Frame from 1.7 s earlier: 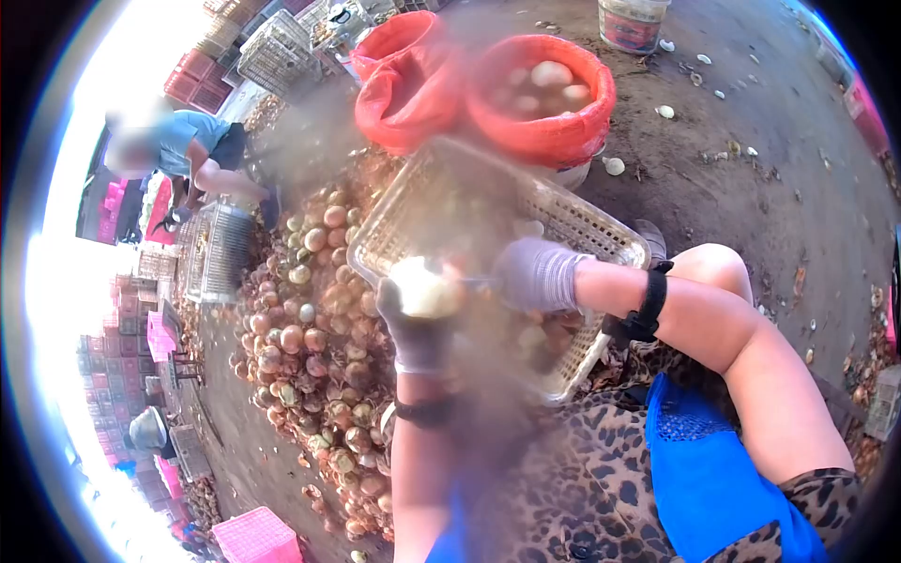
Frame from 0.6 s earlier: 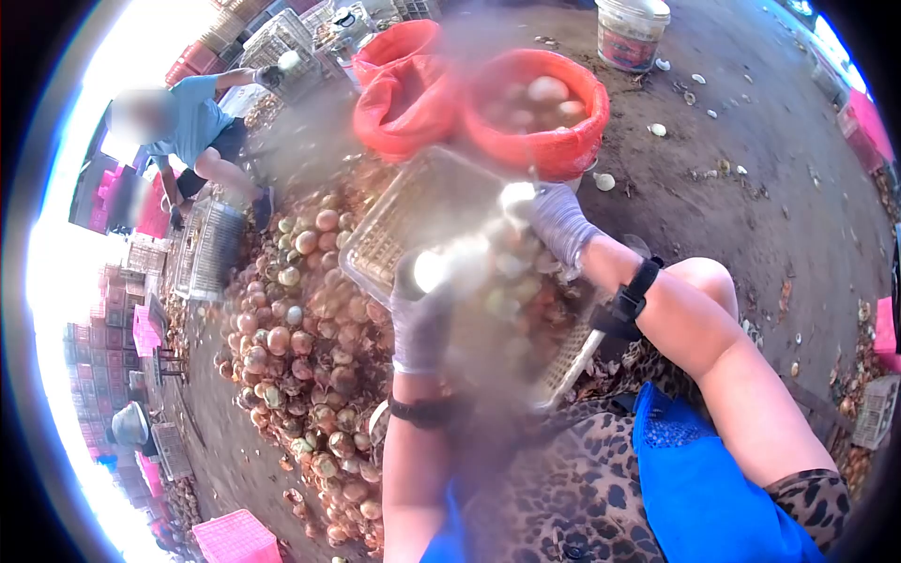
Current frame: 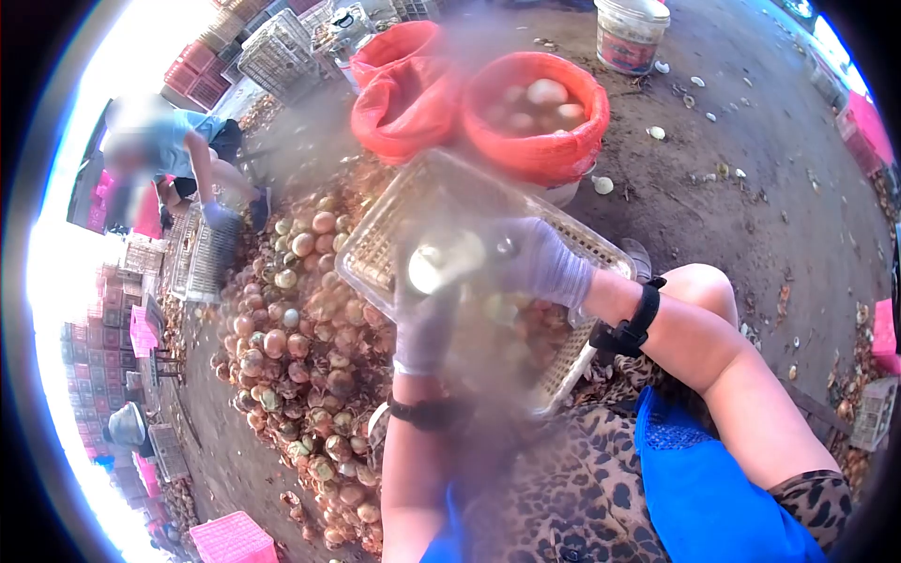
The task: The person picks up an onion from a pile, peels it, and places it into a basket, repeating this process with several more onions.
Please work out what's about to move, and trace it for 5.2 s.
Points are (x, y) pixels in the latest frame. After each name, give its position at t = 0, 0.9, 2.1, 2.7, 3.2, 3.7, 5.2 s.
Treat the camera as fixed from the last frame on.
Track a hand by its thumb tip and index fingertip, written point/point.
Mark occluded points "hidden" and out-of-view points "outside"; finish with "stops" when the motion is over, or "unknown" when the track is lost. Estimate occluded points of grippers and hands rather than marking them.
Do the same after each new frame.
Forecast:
white peeled onion: (439, 265) (454, 293) (442, 283) (473, 275) (505, 288) (526, 150) hidden
small knife: (481, 248) (500, 271) hidden hidden (492, 280) (612, 162) hidden
left hand: (468, 276)/(443, 231) (483, 315)/(444, 260) (477, 305)/(433, 250) (454, 294)/(481, 252) (503, 297)/(500, 255) (487, 168)/(512, 155) (360, 358)/(330, 332)
right hand: (479, 282)/(472, 241) (502, 291)/(493, 277) (491, 287)/(477, 262) (510, 273)/(508, 255) (537, 302)/(505, 264) (594, 225)/(580, 210) (392, 348)/(380, 320)

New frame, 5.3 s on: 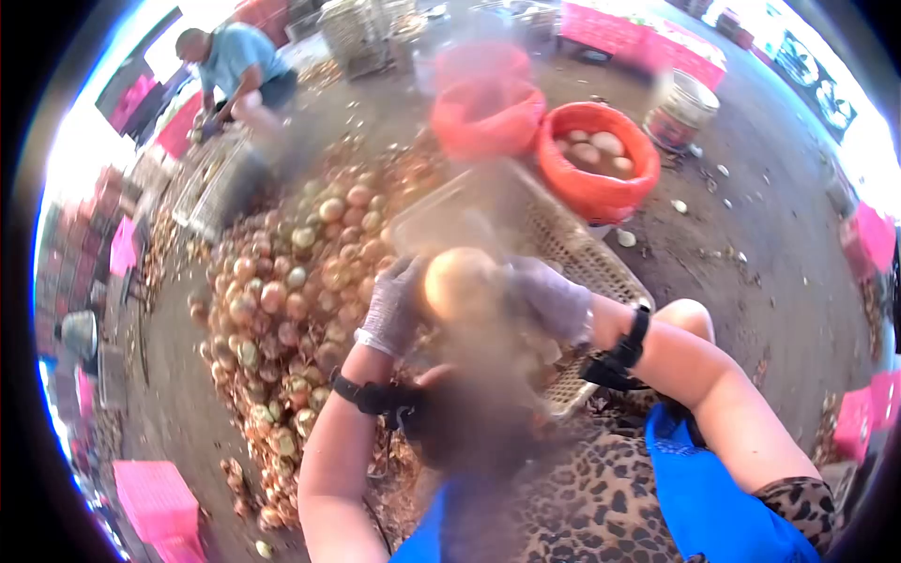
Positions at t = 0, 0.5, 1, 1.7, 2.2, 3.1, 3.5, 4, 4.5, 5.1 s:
large yellow onion: (460, 283) (533, 250) (513, 249) (473, 259) (489, 263) (518, 266) (512, 279) (533, 281) (540, 248) (543, 245)
small knife: hidden hidden hidden (529, 271) (531, 275) (526, 266) (511, 281) (568, 244) (581, 222) (534, 260)
left hand: (448, 293)/(431, 264) (533, 237)/(526, 230) (521, 242)/(503, 226) (443, 237)/(472, 232) (452, 235)/(478, 230) (495, 247)/(518, 239) (475, 256)/(512, 248) (499, 247)/(541, 257) (526, 256)/(536, 226) (553, 255)/(541, 233)
right hand: (493, 267)/(466, 254) (565, 229)/(555, 228) (564, 260)/(558, 228) (541, 294)/(535, 282) (548, 307)/(541, 297) (563, 290)/(554, 285) (524, 325)/(515, 316) (568, 252)/(558, 225) (577, 250)/(577, 219) (560, 276)/(552, 240)

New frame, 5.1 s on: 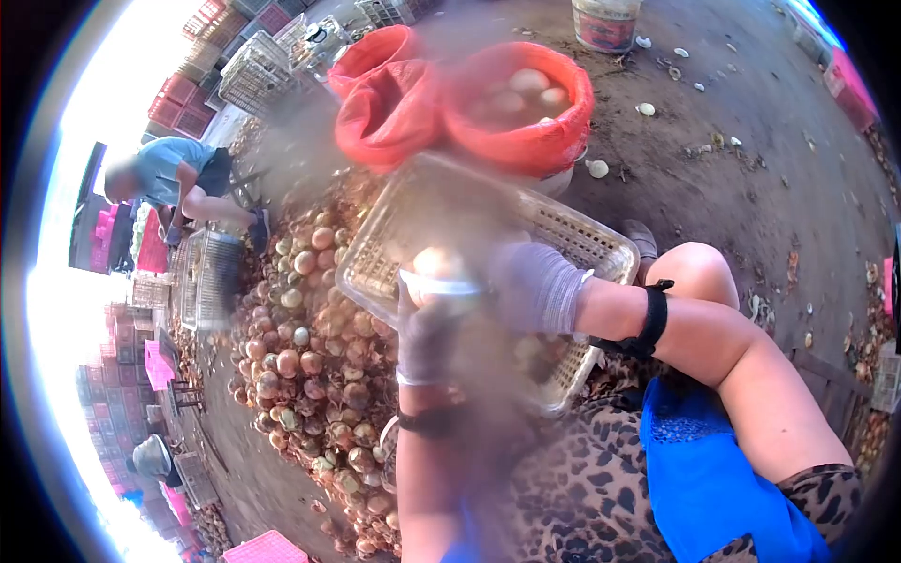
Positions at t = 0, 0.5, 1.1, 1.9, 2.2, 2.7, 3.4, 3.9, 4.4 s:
large yellow onion: (439, 279) (445, 297) (381, 281) (375, 281) (345, 292) (367, 276) (396, 276) (391, 286) (409, 271)
small knife: (448, 287) (476, 291) (441, 280) hidden hidden (408, 275) (438, 254) hidden hidden
left hand: (440, 301)/(445, 253) (438, 319)/(456, 267) (383, 305)/(394, 258) (374, 297)/(387, 255) (322, 317)/(346, 265) (365, 287)/(375, 249) (393, 292)/(413, 254) (337, 304)/(420, 245) (415, 280)/(401, 249)
right hand: (483, 295)/(464, 253) (511, 300)/(475, 256) (452, 321)/(438, 282) (447, 299)/(427, 255) (442, 330)/(417, 286) (444, 303)/(438, 251) (448, 286)/(425, 229) (453, 238)/(442, 215) (459, 283)/(436, 250)

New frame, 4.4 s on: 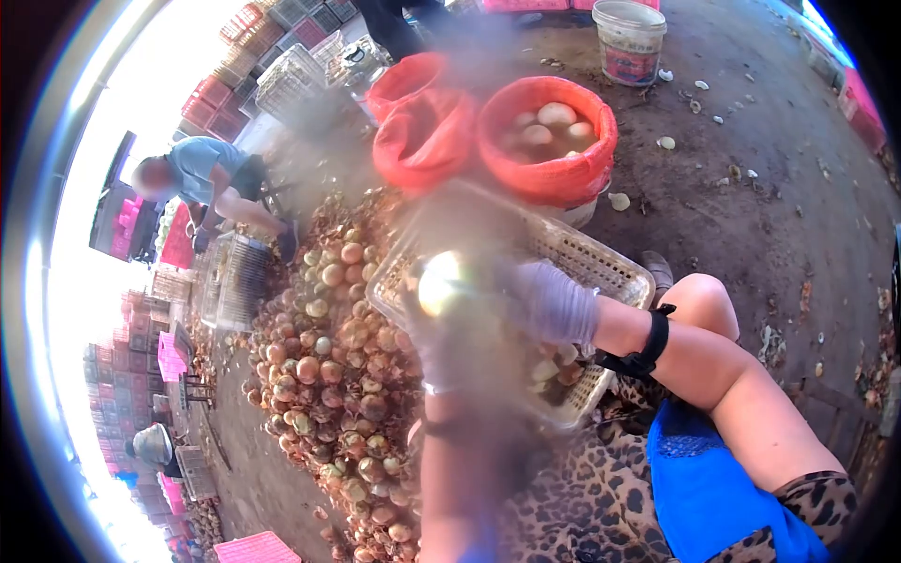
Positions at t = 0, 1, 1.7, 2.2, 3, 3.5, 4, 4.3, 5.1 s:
large yellow onion: (448, 284) (456, 301) (469, 323) (463, 316) (441, 305) (460, 298) (444, 303) (454, 309) (461, 330)
small knife: hidden (488, 294) (497, 280) (488, 319) hidden hidden (445, 307) (479, 236) (443, 302)
left hand: (454, 291)/(440, 265) (473, 318)/(436, 276) (461, 341)/(457, 294) (481, 335)/(446, 289) (382, 335)/(455, 277) (445, 308)/(465, 286) (419, 316)/(445, 289) (435, 315)/(453, 284) (482, 336)/(445, 294)
right hand: (492, 298)/(472, 267) (504, 316)/(472, 261) (521, 288)/(506, 260) (520, 340)/(486, 282) (476, 312)/(461, 265) (494, 304)/(476, 277) (482, 320)/(477, 305) (490, 276)/(484, 261) (487, 330)/(463, 304)

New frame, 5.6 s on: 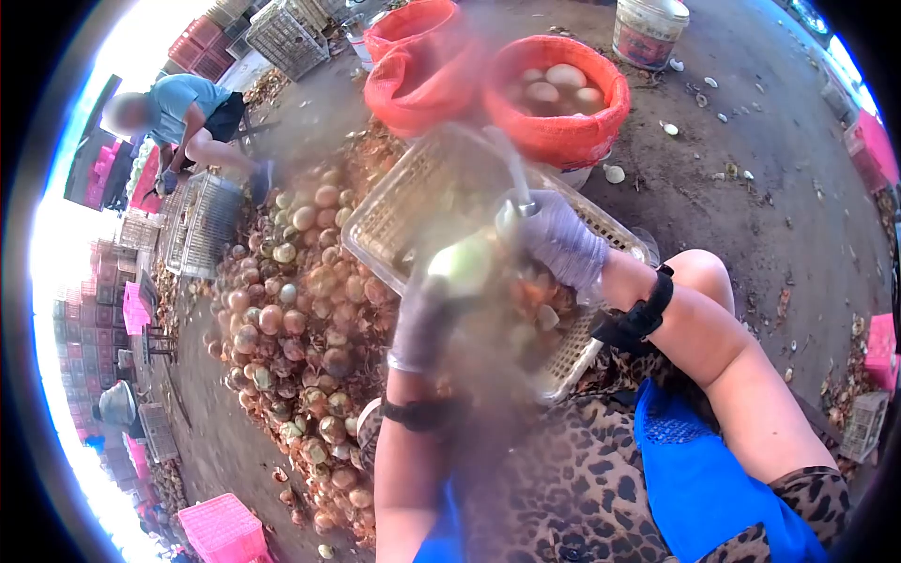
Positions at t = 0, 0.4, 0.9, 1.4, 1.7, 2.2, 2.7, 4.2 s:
large yellow onion: (460, 266) (425, 258) (447, 259) (480, 246) (519, 159) (493, 106) hidden hidden
small knife: (512, 169) (515, 170) (439, 236) (536, 251) (525, 268) (509, 293) (498, 338) hidden
left hand: (436, 277)/(465, 235) (373, 251)/(443, 229) (412, 246)/(456, 228) (512, 272)/(434, 204) (515, 161)/(525, 157) (341, 446)/(338, 440) (386, 515)/(389, 514) (308, 472)/(303, 477)
right hand: (505, 239)/(505, 240) (523, 191)/(525, 178) (469, 266)/(473, 251) (558, 274)/(554, 265) (611, 280)/(602, 269) (533, 302)/(526, 281) (506, 347)/(499, 333) (522, 373)/(530, 362)

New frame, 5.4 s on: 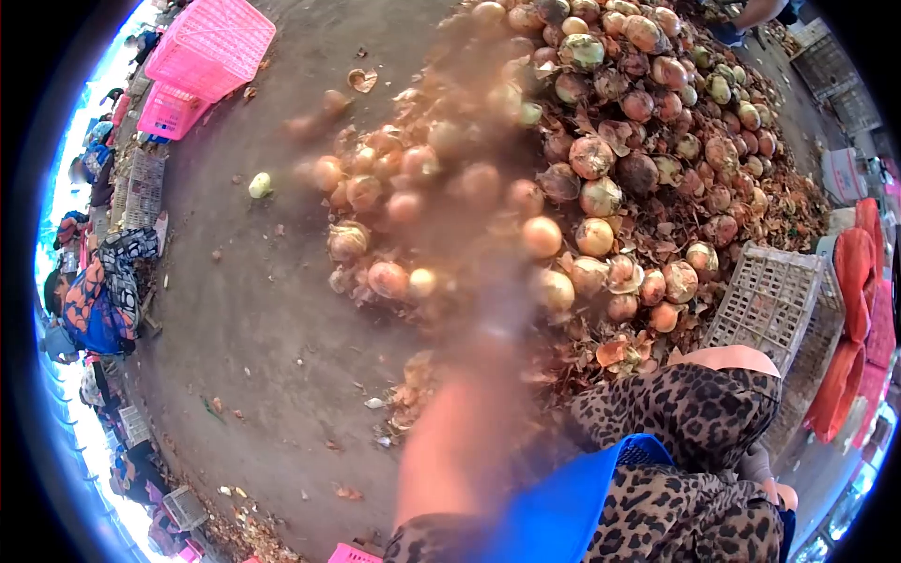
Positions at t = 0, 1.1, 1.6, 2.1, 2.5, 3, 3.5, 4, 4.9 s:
small knife: hidden hidden hidden (798, 450) (856, 437) (842, 458) (827, 477) (832, 462) (833, 464)
golden brown onion: hidden hidden hidden (614, 240) (859, 401) (849, 464) (853, 462) (856, 460) (847, 466)
left hand: (532, 266)/(520, 243) (528, 263)/(526, 259) (706, 282)/(696, 247) (618, 231)/(617, 225) (867, 393)/(871, 389) (848, 477)/(854, 447) (855, 477)/(859, 440) unknown
right hand: (740, 447)/(733, 446) (741, 462)/(741, 452) (745, 462)/(746, 448) (786, 469)/(786, 460) (838, 460)/(839, 443) (839, 477)/(838, 466) (819, 488)/(821, 481) stops

